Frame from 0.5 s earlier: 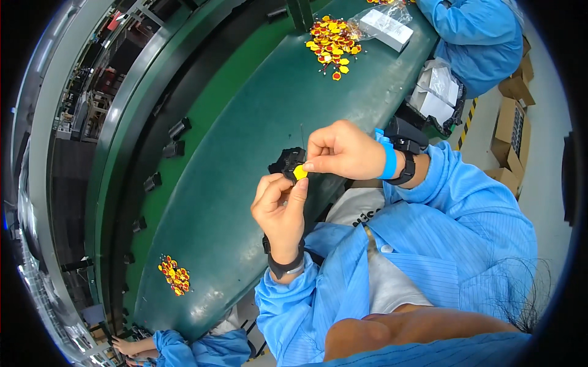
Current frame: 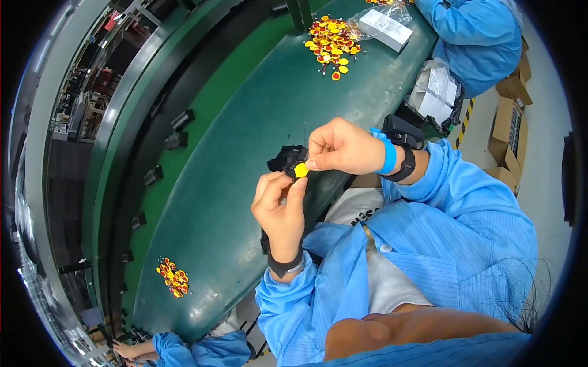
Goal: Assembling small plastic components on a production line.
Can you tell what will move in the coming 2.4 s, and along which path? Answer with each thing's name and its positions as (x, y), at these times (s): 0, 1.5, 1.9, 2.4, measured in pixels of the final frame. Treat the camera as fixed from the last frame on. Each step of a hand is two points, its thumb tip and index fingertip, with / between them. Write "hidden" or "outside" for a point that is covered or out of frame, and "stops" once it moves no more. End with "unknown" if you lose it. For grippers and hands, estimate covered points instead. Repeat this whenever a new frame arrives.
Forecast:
black plastic housing: (290, 161) (283, 167) (284, 174) (278, 162)
yellow hexagonal plastic cap: (301, 171) (297, 177) (298, 184) (289, 170)
left hand: (302, 179)/(294, 182) (297, 185)/(289, 189) (300, 188)/(292, 193) (289, 175)/(283, 171)
right hand: (310, 169)/(317, 168) (306, 174)/(313, 172) (301, 181)/(299, 172) (292, 168)/(293, 162)

